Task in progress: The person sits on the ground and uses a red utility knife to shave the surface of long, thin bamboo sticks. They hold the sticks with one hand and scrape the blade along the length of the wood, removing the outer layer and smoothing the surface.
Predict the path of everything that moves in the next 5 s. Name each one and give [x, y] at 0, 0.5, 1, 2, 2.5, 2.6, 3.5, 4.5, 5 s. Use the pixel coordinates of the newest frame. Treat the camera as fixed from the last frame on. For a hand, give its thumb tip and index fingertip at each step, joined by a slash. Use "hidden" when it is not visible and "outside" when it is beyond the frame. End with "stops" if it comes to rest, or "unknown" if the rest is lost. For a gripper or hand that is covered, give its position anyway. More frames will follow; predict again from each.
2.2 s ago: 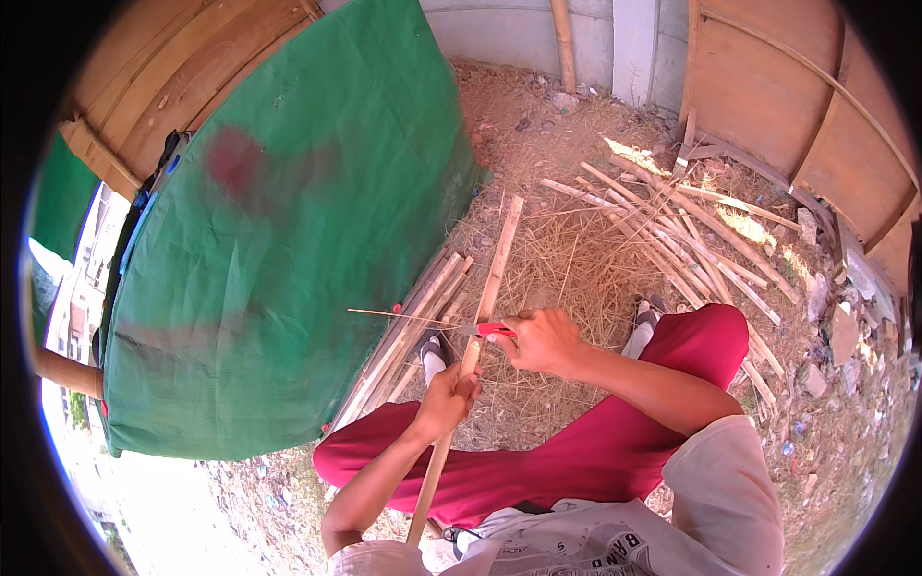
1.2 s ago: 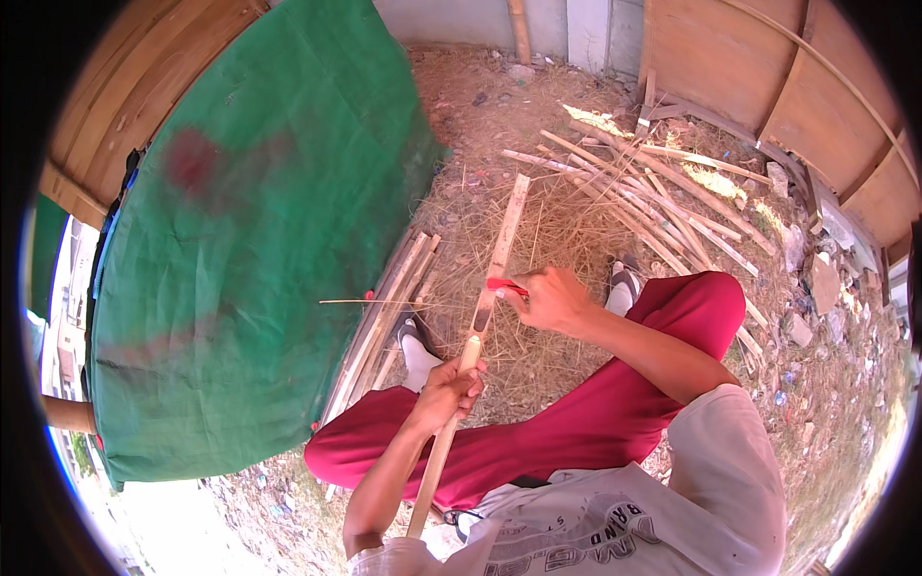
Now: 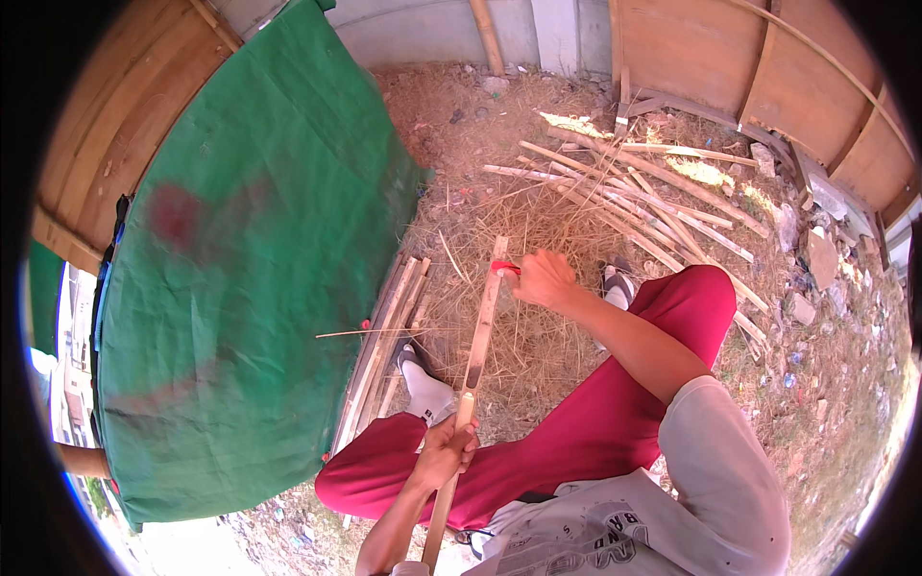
long flat bamboo strip: [465, 409] [442, 417] [455, 364] [469, 424] [440, 411] [441, 400] [469, 364] [446, 398] [463, 379]
red utility knife: [503, 266] [515, 247] [479, 324] [540, 235] [537, 270] [525, 257] [485, 296] [519, 251] [516, 263]
left hand: [473, 427]/[477, 429] [449, 444]/[456, 438] [465, 377]/[467, 379] [484, 467]/[470, 458] [465, 449]/[450, 446] [467, 433]/[453, 431] [479, 376]/[472, 371] [451, 413]/[442, 411] [464, 394]/[457, 396]
right hand: [512, 274]/[531, 277] [518, 253]/[532, 263] [483, 336]/[491, 327] [537, 241]/[551, 244] [537, 272]/[554, 268] [528, 266]/[542, 264] [492, 306]/[505, 300] [523, 266]/[544, 262] [517, 273]/[537, 268]

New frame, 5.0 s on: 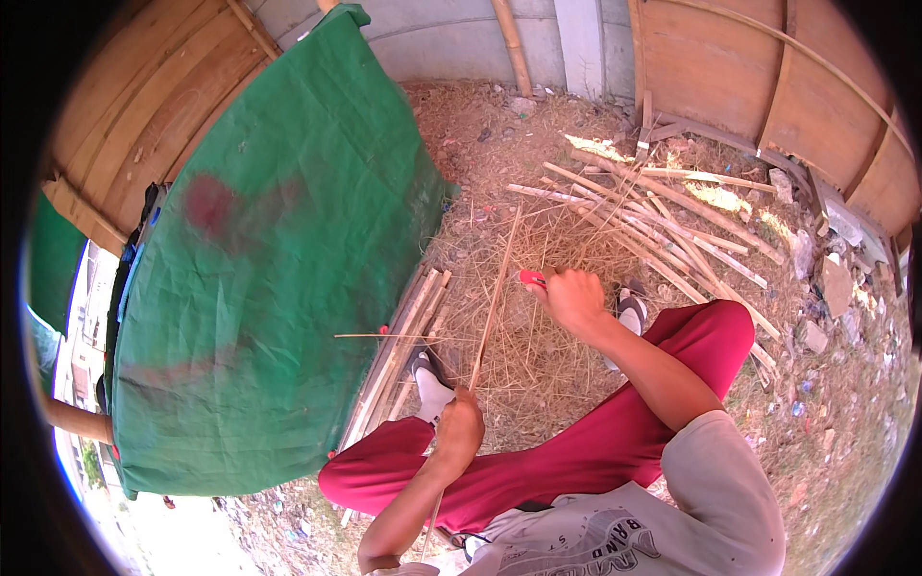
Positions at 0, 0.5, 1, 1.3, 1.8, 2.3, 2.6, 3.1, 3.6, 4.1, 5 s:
long flat bamboo strip: [473, 386] [468, 387] [468, 381] [451, 378] [466, 371] [471, 367] [477, 378] [463, 427] [466, 384] [476, 383] [419, 366]
red utility knife: [532, 278] [528, 271] [536, 277] [534, 276] [494, 334] [489, 337] [502, 302] [572, 240] [498, 332] [498, 327] [555, 255]
left hand: [471, 400]/[465, 401] [466, 402]/[459, 402] [466, 396]/[460, 395] [451, 395]/[447, 392] [464, 386]/[459, 384] [476, 374]/[470, 376] [483, 391]/[476, 391] [473, 461]/[464, 461] [494, 387]/[473, 398] [506, 405]/[482, 398] [408, 382]/[405, 377]
right hand: [532, 288]/[551, 284] [532, 284]/[546, 274] [539, 289]/[556, 281] [540, 290]/[556, 284] [499, 342]/[504, 336] [492, 345]/[500, 335] [511, 310]/[526, 308] [565, 245]/[579, 254] [500, 342]/[502, 331] [507, 329]/[512, 323] [531, 267]/[548, 280]

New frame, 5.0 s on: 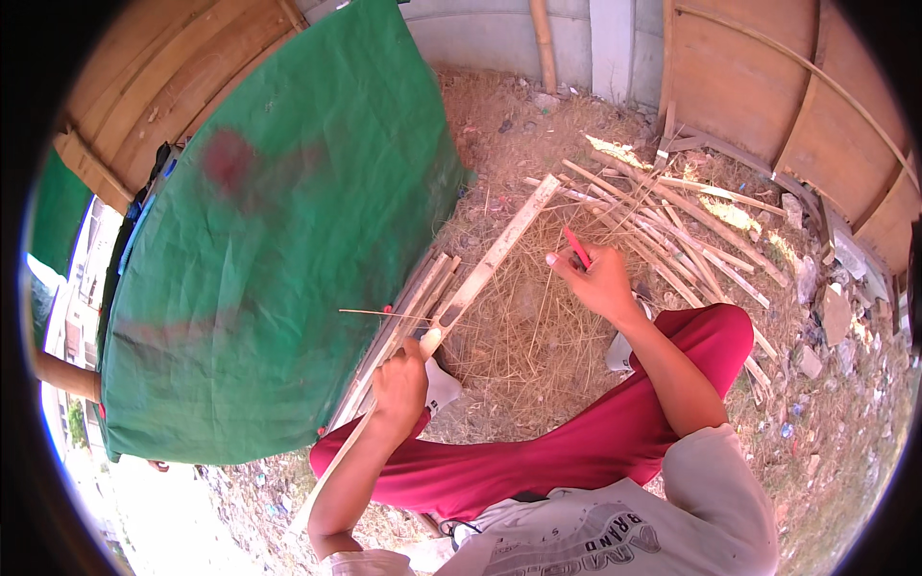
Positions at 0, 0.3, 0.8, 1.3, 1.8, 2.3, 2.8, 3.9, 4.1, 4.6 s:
long flat bamboo strip: [426, 346] [465, 299] [502, 290] [525, 265] [525, 266] [550, 261] [592, 265] [533, 297] [537, 279] [555, 270]
red utility knife: [576, 248] [568, 257] [574, 250] [605, 228] [607, 230] [642, 225] [732, 257] [728, 261] [728, 257] [714, 258]
left hand: [414, 361]/[411, 356] [444, 310]/[448, 302] [486, 312]/[476, 277] [478, 338]/[473, 326] [572, 262]/[580, 264] [515, 353]/[475, 321] [385, 343]/[344, 316] [321, 330]/[305, 318] [333, 333]/[327, 319] [478, 296]/[477, 279]
right hand: [552, 257]/[566, 272] [544, 267]/[556, 250] [589, 263]/[585, 244] [616, 246]/[614, 224] [615, 248]/[613, 225] [645, 247]/[645, 224] [717, 272]/[724, 253] [706, 284]/[711, 262] [702, 281]/[709, 259] [689, 267]/[696, 252]

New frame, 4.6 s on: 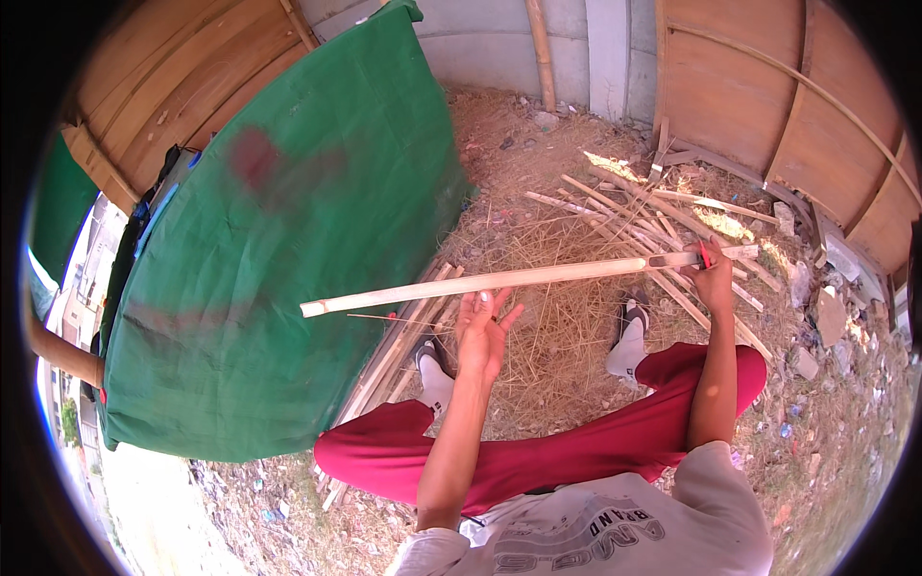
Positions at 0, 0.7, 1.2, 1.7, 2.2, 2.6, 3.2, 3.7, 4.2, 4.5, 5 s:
long flat bamboo strip: [555, 274] [453, 298] [465, 115] [493, 344] [493, 370] [501, 403] [458, 420] [485, 403] [486, 400] [493, 397] [509, 392]
red utility knife: [703, 258] [639, 283] [647, 265] [562, 303] [531, 323] [542, 318] [616, 280] [550, 317] [563, 304] [576, 290] [578, 283]
left hand: [485, 292]/[483, 278] [445, 259]/[453, 289] [417, 186]/[395, 207] [466, 423]/[447, 437] [473, 449]/[459, 465] [482, 484]/[465, 496] [447, 523]/[435, 533] [457, 488]/[439, 495] [462, 486]/[440, 487] [466, 487]/[443, 491] [446, 471]/[469, 492]
right hand: [681, 267]/[687, 253] [618, 292]/[628, 267] [632, 268]/[639, 264] [561, 309]/[559, 298] [530, 331]/[535, 327] [540, 327]/[548, 323] [612, 282]/[626, 293] [548, 324]/[548, 321] [561, 312]/[564, 307] [575, 295]/[575, 294] [579, 290]/[578, 287]

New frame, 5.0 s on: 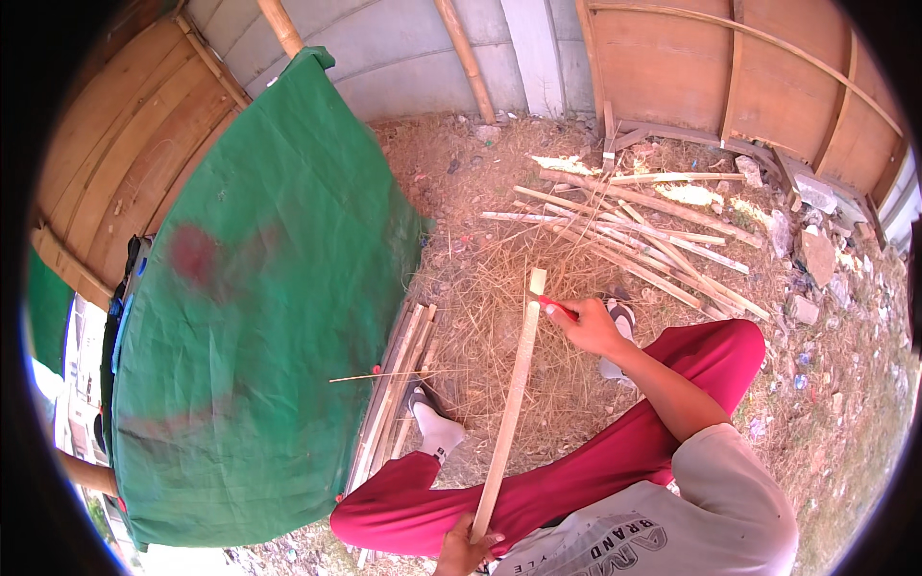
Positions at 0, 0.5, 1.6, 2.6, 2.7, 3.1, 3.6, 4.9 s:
long flat bamboo strip: [507, 426] [491, 425] [509, 448] [455, 460] [464, 454] [489, 450] [500, 467] [488, 471]
red utility knife: [550, 304] [536, 330] [542, 329] [590, 265] [551, 295] [530, 328] [587, 293] [530, 338]
left hand: [462, 517]/[491, 530] [483, 522]/[475, 521] [504, 550]/[497, 551] [473, 571]/outside [482, 565]/[467, 570] [486, 561]/[473, 568] [489, 575]/outside [478, 568]/[474, 574]
right hand: [552, 312]/[552, 307] [537, 341]/[537, 333] [543, 338]/[551, 334] [586, 267]/[595, 274] [548, 301]/[553, 303] [531, 333]/[534, 331] [585, 294]/[597, 301] [532, 336]/[543, 334]

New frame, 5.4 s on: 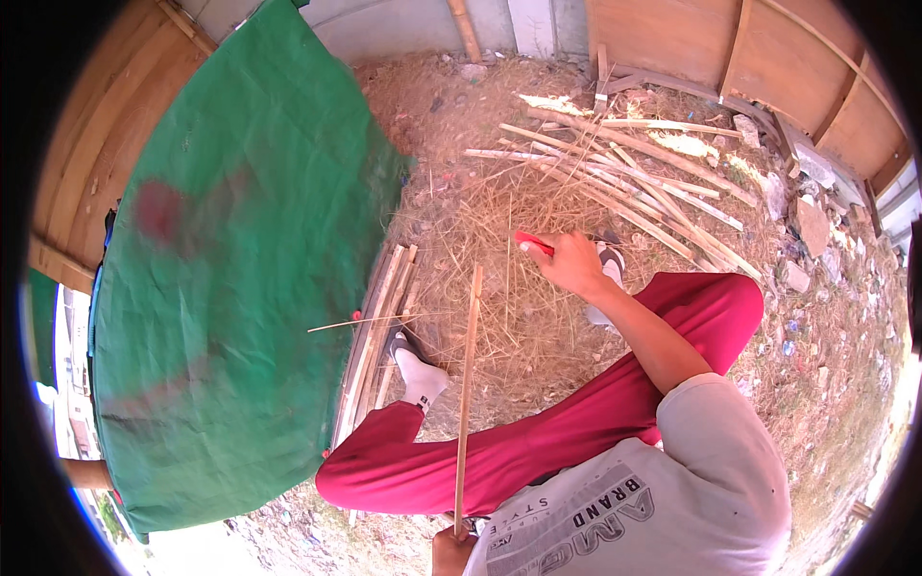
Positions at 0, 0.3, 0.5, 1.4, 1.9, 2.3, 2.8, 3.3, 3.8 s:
long flat bamboo strip: [464, 418] [465, 414] [466, 413] [450, 434] [435, 390] [443, 384] [476, 391] [452, 426] [472, 405]
red utility knife: [530, 240] [509, 285] [503, 289] [592, 198] [551, 230] [549, 231] [524, 254] [585, 208] [514, 267]
left hand: [470, 534]/[463, 544] [470, 532]/[464, 541] [469, 529]/[466, 538] [465, 538]/[464, 544] [466, 522]/[434, 520] [469, 516]/[441, 512] [474, 515]/[461, 520] [479, 535]/[473, 538] [475, 524]/[475, 525]
right hand: [529, 247]/[535, 245] [509, 293]/[512, 285] [504, 298]/[506, 290] [582, 206]/[594, 214] [545, 232]/[545, 238] [543, 235]/[544, 239] [523, 264]/[529, 258] [577, 211]/[588, 217] [511, 275]/[515, 270]

